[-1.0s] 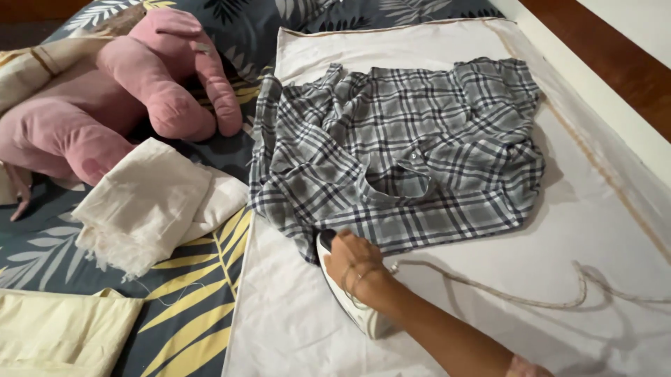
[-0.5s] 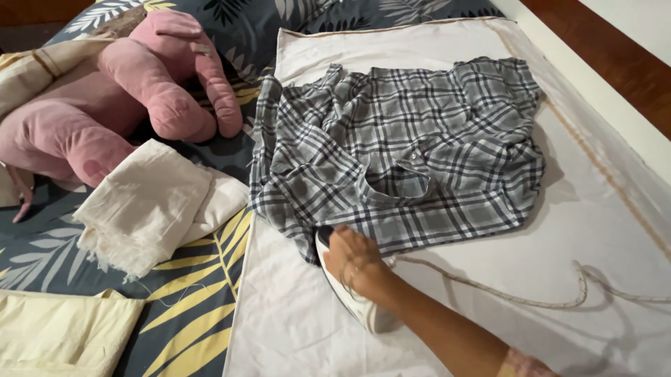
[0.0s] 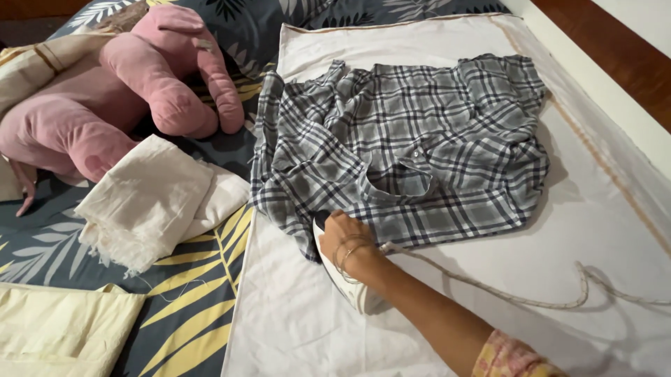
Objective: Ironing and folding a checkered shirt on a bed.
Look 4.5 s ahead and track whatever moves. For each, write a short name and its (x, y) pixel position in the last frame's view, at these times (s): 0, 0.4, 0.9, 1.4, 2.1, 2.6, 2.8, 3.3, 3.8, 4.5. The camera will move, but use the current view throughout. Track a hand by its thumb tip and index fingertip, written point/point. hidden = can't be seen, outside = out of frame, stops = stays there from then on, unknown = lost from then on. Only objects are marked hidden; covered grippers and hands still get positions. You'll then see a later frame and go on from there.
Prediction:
white electric iron: (346, 265) (372, 292) (398, 267) (425, 248) (402, 239) (408, 246) (398, 246) (420, 259) (463, 263) (474, 226)
left hand: (207, 371)/(220, 374) (260, 236)/(269, 239) (333, 226)/(329, 213) (343, 233)/(332, 215) (364, 258)/(322, 223) (345, 255)/(315, 226) (339, 253)/(314, 227) (338, 260)/(310, 231) (395, 227)/(359, 200) (397, 231)/(361, 202)
right hand: (322, 234)/(340, 223) (350, 266)/(373, 247) (369, 242)/(393, 214) (398, 234)/(415, 207) (376, 231)/(392, 208) (380, 236)/(397, 213) (371, 230)/(390, 210) (393, 239)/(413, 220) (442, 231)/(469, 224) (457, 195)/(478, 198)

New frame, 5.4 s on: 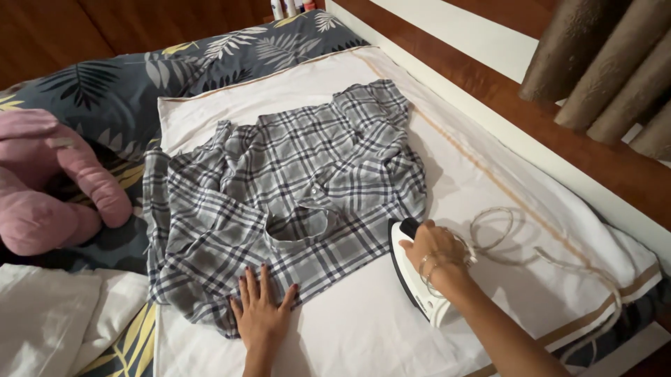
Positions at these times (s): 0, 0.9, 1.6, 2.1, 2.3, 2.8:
white electric iron: (424, 272) (407, 259) (313, 260) (287, 280) (303, 302) (387, 270)
left hand: (294, 288)/(260, 266) (288, 289)/(256, 268) (257, 301)/(236, 283) (239, 310)/(223, 287) (239, 307)/(225, 287) (247, 313)/(233, 288)
right hand: (402, 242)/(430, 233) (380, 243)/(400, 225) (297, 272)/(295, 237) (253, 274)/(271, 257) (272, 293)/(288, 263) (360, 249)/(382, 234)

